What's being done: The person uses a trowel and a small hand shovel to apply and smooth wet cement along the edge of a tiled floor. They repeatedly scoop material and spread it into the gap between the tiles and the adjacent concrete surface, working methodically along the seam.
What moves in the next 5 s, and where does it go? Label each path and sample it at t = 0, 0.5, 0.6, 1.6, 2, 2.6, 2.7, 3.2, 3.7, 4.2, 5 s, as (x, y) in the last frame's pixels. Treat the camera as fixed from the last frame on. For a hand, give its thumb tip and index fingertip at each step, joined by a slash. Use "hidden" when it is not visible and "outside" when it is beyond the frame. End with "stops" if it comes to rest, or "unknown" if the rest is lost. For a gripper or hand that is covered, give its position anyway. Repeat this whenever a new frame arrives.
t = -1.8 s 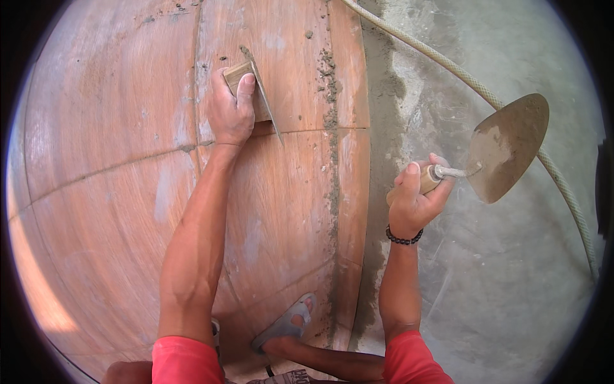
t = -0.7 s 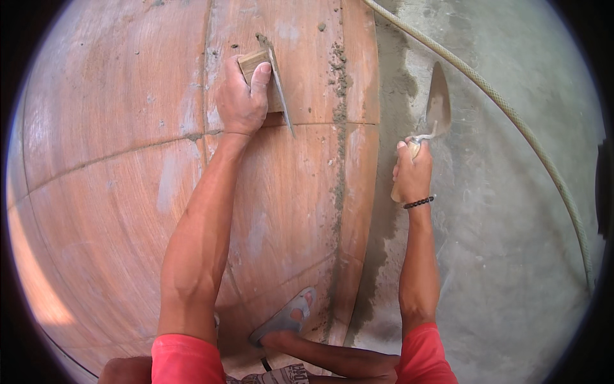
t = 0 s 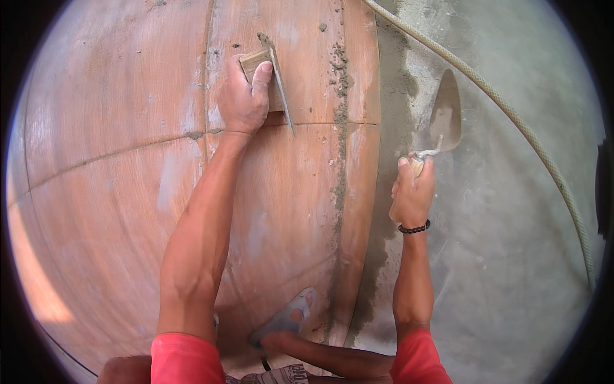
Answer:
rectangular finishing trowel with wooden handle: (273, 83) (272, 81) (274, 83) (270, 83) (272, 81) (277, 82) (282, 82) (373, 175) (377, 115) (384, 90) (387, 140)
pointed shovel-like trowel with wooden handle: (438, 140) (423, 129) (428, 133) (430, 129) (435, 95) (510, 242) (532, 286) (536, 319) stops
left hand: (268, 61)/(246, 58) (270, 61)/(249, 58) (269, 64)/(248, 59) (267, 64)/(248, 59) (268, 64)/(248, 59) (271, 63)/(250, 60) (278, 62)/(259, 61) (369, 153)/(353, 152) (376, 94)/(356, 94) (380, 70)/(359, 71) (387, 120)/(368, 118)
right hand: (405, 160)/(408, 157) (400, 151)/(402, 149) (399, 151)/(401, 150) (415, 152)/(413, 148) (411, 107)/(410, 111) (474, 263)/(478, 251) (499, 295)/(506, 284) (511, 330)/(516, 316) (504, 334)/(506, 324) (503, 337)/(505, 328) (509, 330)/(512, 317)

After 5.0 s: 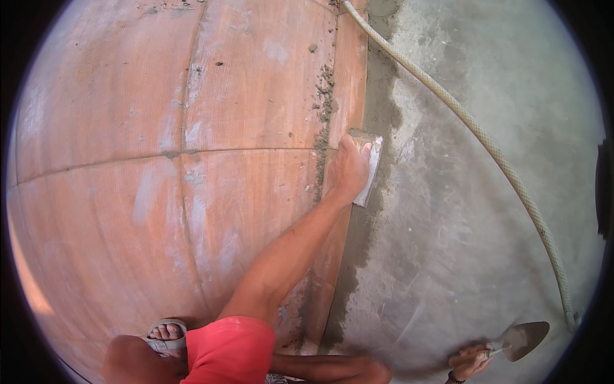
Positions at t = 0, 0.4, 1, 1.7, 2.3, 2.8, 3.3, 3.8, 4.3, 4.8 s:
rectangular finishing trowel with wooden handle: (367, 168) (370, 138) (385, 115) (385, 101) (382, 156) (362, 200) (341, 117) (352, 135) (355, 156) (350, 187)
left hand: (368, 148)/(350, 145) (372, 116)/(351, 114) (387, 94)/(363, 88) (387, 75)/(362, 71) (379, 130)/(359, 126) (364, 185)/(345, 179) (329, 89)/(340, 95) (344, 104)/(353, 111) (348, 126)/(350, 132) (344, 160)/(345, 161)
right hand: (482, 356)/(485, 345) (475, 361)/(475, 357) (472, 353)/(470, 347) (471, 365)/(467, 365) (467, 352)/(473, 355) (485, 355)/(491, 342) stops

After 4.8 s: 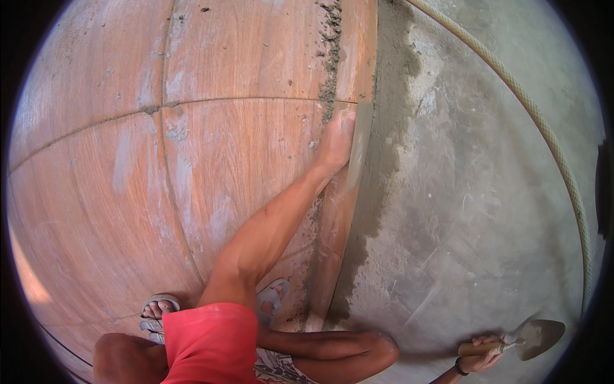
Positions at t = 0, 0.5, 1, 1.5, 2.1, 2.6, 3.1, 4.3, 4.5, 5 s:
rectangular finishing trowel with wooden handle: (359, 144) (340, 224) (391, 109) (361, 123) (356, 259) (344, 199) (348, 208) (374, 234) (362, 165) (345, 305)
left hand: (351, 112)/(353, 116) (337, 195)/(338, 192) (392, 86)/(370, 84) (365, 111)/(344, 109) (356, 243)/(351, 231) (339, 168)/(341, 173) (344, 179)/(345, 179) (374, 215)/(356, 204) (362, 146)/(342, 143) (345, 295)/(337, 285)

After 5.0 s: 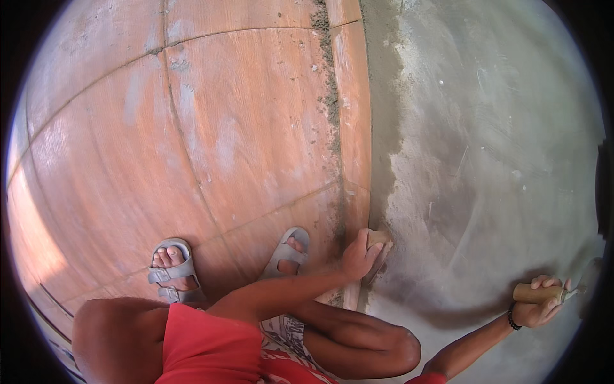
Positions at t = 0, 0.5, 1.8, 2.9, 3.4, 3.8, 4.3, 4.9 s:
rectangular finishing trowel with wooden handle: (379, 252) (357, 189) (362, 214) (369, 153) (382, 153) (421, 183) (434, 109) (425, 47)
pointed shovel-like trowel with wooden handle: (572, 293) (563, 300) (551, 299) (566, 296) (576, 294) (577, 288) stops
left hand: (378, 239)/(369, 229) (344, 163)/(352, 168) (355, 192)/(354, 188) (368, 142)/(353, 143) (381, 135)/(365, 132) (415, 168)/(401, 159) (429, 96)/(410, 87) (420, 37)/(399, 34)
right hand: (555, 303)/(566, 276) (554, 310)/(567, 280) (553, 315)/(557, 286) (556, 306)/(569, 277) (556, 302)/(567, 277) (555, 296)/(565, 272) (554, 296)/(564, 277) (552, 298)/(560, 279)

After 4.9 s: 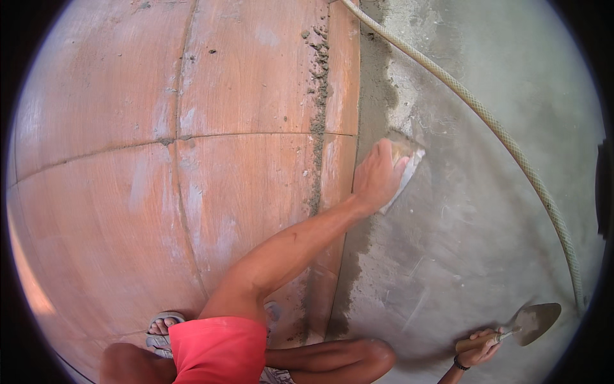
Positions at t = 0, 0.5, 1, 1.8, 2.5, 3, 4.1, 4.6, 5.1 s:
rectangular finishing trowel with wooden handle: (403, 170) (353, 238) (347, 177) (371, 156) (194, 29) outside (272, 95) (326, 82) (330, 39)
pointed shovel-like trowel with wooden handle: (519, 329) (514, 315) (366, 279) (296, 273) (276, 199) (238, 185) (480, 77) (527, 28) (527, 32)
beige braided hose: (475, 106) (475, 106) (475, 106) (475, 106) (475, 106) (475, 106) (475, 106) (411, 16) (415, 22)
left hand: (401, 162)/(384, 154) (363, 217)/(346, 208) (373, 167)/(362, 131) (395, 157)/(412, 121) outside outside (280, 71)/(267, 71) (313, 53)/(323, 60) (324, 14)/(333, 20)
right hand: (491, 340)/(499, 325) (486, 327)/(495, 312) (348, 304)/(355, 287) (282, 317)/(280, 302) (287, 235)/(283, 224) (239, 231)/(240, 224) (498, 105)/(504, 121) (546, 41)/(547, 71) (549, 45)/(550, 73)

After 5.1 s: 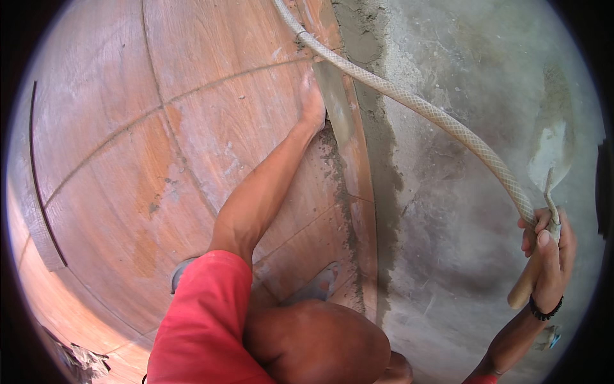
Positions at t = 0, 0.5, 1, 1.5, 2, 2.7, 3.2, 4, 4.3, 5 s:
rectangular finishing trowel with wooden handle: (333, 101) (366, 187) (376, 126) (378, 119) (381, 126) (380, 84) (376, 100) (350, 63) (353, 57) (368, 100)
pointed shovel-like trowel with wooden handle: (550, 173) (549, 177) (533, 182) (525, 171) (528, 167) (541, 185) (535, 184) (513, 175) (510, 101) outside
beige braided hose: (422, 108) (430, 115) (417, 117) (401, 111) (399, 97) (405, 107) (400, 106) (393, 110) (391, 104) (363, 113)
left hand: (317, 73)/(328, 71) (366, 176)/(350, 165) (368, 106)/(349, 103) (371, 108)/(355, 103) (373, 97)/(358, 90) (374, 61)/(356, 60) (373, 66)/(353, 64) (348, 40)/(328, 39) (343, 38)/(322, 38) (363, 82)/(343, 77)
right hand: (548, 236)/(541, 234) (543, 235)/(536, 236) (526, 237)/(520, 238) (523, 221)/(519, 229) (526, 220)/(522, 224) (534, 248)/(531, 243) (526, 249)/(526, 247) (508, 227)/(505, 230) (493, 148)/(495, 157) (398, 37)/(414, 37)

